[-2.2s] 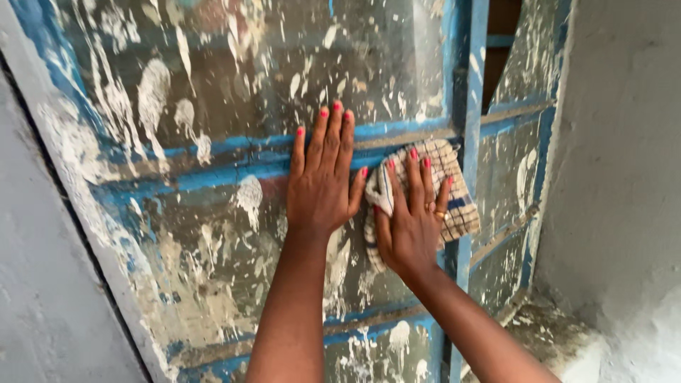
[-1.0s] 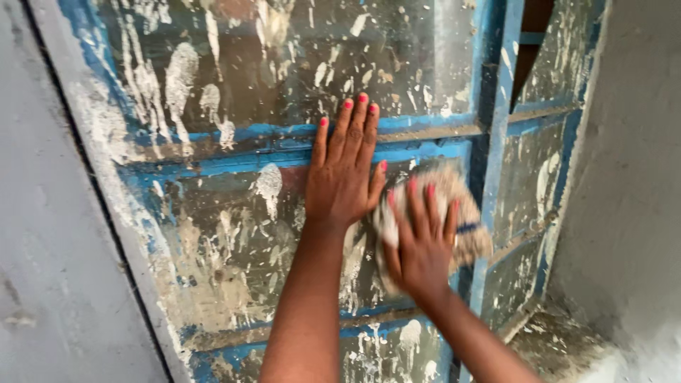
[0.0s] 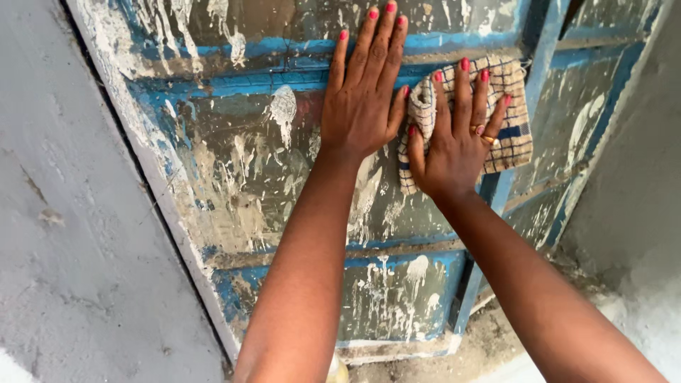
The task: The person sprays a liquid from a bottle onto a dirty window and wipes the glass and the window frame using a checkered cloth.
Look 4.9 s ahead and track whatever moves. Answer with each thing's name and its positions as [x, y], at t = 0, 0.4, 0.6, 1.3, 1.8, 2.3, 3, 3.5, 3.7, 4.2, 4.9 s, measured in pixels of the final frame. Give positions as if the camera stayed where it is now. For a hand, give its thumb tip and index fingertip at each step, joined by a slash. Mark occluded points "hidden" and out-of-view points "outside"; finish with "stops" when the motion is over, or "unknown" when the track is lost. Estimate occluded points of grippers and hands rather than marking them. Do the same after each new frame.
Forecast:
checkered cloth: [465, 120] [468, 124] [468, 124] [465, 128] [467, 128] [466, 128] [471, 132] [463, 134] [472, 125] [471, 127] [471, 139]
right hand: [419, 126]/[439, 77] [416, 128]/[439, 77] [407, 133]/[439, 79] [413, 138]/[435, 88] [411, 139]/[435, 88] [413, 139]/[435, 87] [422, 146]/[439, 93] [418, 149]/[423, 103] [427, 151]/[430, 104] [415, 151]/[442, 96] [424, 154]/[450, 106]

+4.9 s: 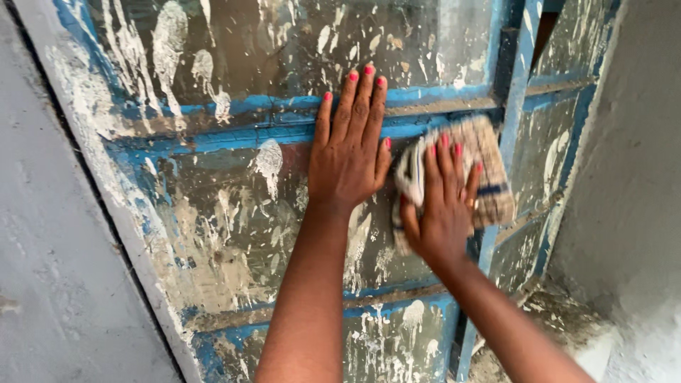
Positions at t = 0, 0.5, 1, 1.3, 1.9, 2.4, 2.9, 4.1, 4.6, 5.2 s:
checkered cloth: [454, 181] [449, 186] [452, 174] [449, 220] [447, 218] [442, 237] [442, 217] [454, 161] [446, 145] [446, 149]
right hand: [410, 197]/[432, 150] [407, 200]/[427, 153] [399, 187]/[434, 138] [396, 232]/[421, 188] [404, 227]/[415, 186] [399, 242]/[412, 201] [396, 229]/[410, 190] [402, 176]/[423, 121] [402, 129]/[425, 72] [398, 136]/[417, 82]

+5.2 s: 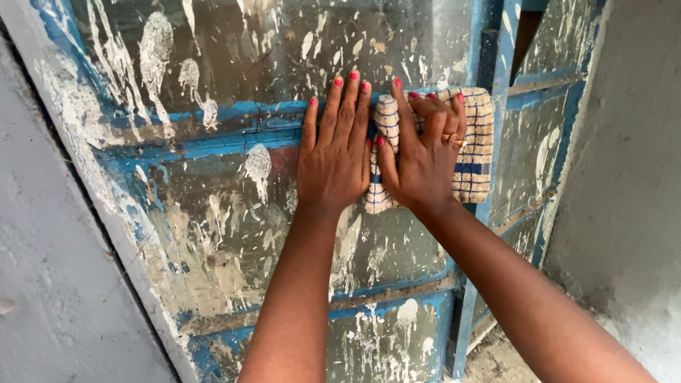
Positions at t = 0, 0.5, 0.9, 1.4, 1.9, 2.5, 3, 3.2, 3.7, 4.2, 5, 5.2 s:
checkered cloth: [431, 149] [432, 151] [430, 154] [425, 164] [427, 164] [421, 170] [390, 174] [376, 187] [377, 203] [364, 192] [357, 195] [354, 191]
left hand: [366, 137]/[363, 82] [366, 137]/[361, 82] [366, 137]/[361, 83] [362, 145]/[360, 85] [354, 142]/[360, 82] [381, 304]/[387, 243] [349, 310]/[359, 246] [383, 290]/[383, 229] [403, 227]/[379, 170] [407, 237]/[415, 178] [411, 238]/[404, 186] [398, 234]/[400, 184]
right hand: [385, 137]/[400, 84] [384, 138]/[396, 83] [390, 153]/[409, 110] [380, 227]/[380, 154] [376, 224]/[382, 146] [376, 207]/[377, 148] [346, 224]/[337, 164] [342, 234]/[329, 176] [432, 185]/[398, 141] [430, 179]/[412, 119] [423, 160]/[428, 99] [426, 159]/[428, 99]

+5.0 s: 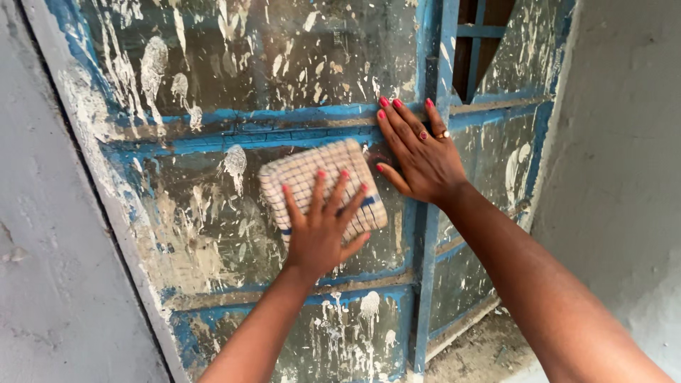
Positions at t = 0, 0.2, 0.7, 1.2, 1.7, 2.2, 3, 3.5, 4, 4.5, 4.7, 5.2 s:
checkered cloth: [322, 193] [320, 189] [318, 184] [318, 196] [332, 168] [335, 184] [345, 211] [345, 220] [336, 190] [319, 170] [315, 172] [311, 172]
left hand: [370, 234]/[363, 186] [359, 230]/[360, 184] [357, 224]/[350, 173] [351, 240]/[353, 193] [361, 219]/[371, 167] [365, 221]/[377, 177] [374, 245]/[369, 198] [367, 232]/[354, 182] [351, 204]/[332, 140] [343, 183]/[360, 159] [354, 208]/[352, 159] [337, 219]/[339, 166]

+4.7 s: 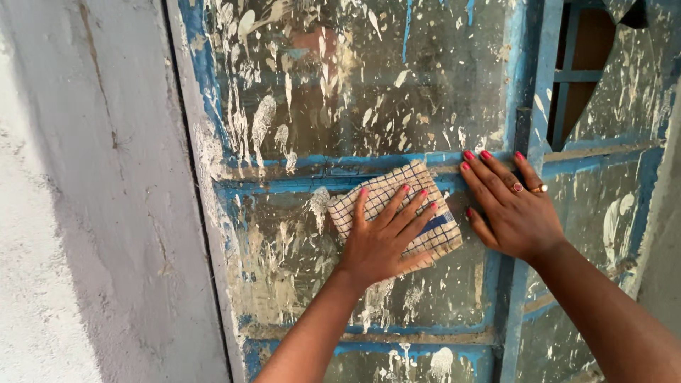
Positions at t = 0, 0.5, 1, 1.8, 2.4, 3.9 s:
checkered cloth: [395, 216] [389, 215] [385, 267] [396, 197] [439, 247] [377, 311]
left hand: [433, 256]/[434, 205] [412, 264]/[420, 211] [393, 288]/[420, 266] [412, 242]/[432, 208] [429, 259]/[465, 251] [371, 334]/[397, 309]

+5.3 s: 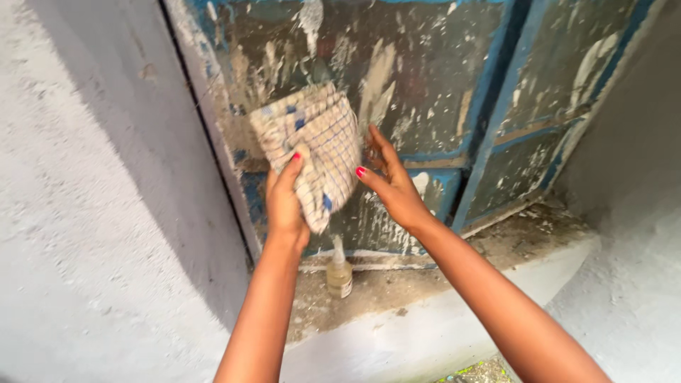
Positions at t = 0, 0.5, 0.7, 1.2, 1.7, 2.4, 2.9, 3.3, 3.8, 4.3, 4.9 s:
checkered cloth: [310, 151] [288, 243] [282, 255] [276, 268] [274, 263] [221, 223] [230, 226] [240, 221] [257, 199] [254, 175] [245, 177]
clear spray bottle with white nozzle: [338, 272] [338, 272] [338, 272] [338, 272] [335, 261] [323, 225] [325, 239] [340, 232] [358, 227] [357, 234] [367, 229]
left hand: [297, 160]/[300, 143] [288, 258]/[269, 234] [283, 273]/[263, 248] [286, 276]/[266, 257] [285, 277]/[264, 253] [248, 244]/[202, 231] [256, 249]/[220, 239] [264, 248]/[231, 237] [282, 217]/[234, 195] [277, 194]/[230, 177] [269, 199]/[225, 185]
right hand: [360, 172]/[371, 128] [314, 249]/[317, 226] [318, 254]/[326, 224] [331, 267]/[340, 235] [329, 246]/[342, 225] [308, 203]/[313, 188] [308, 226]/[310, 207] [332, 206]/[335, 207] [346, 198]/[351, 203] [332, 217]/[343, 212] [351, 207]/[365, 211]

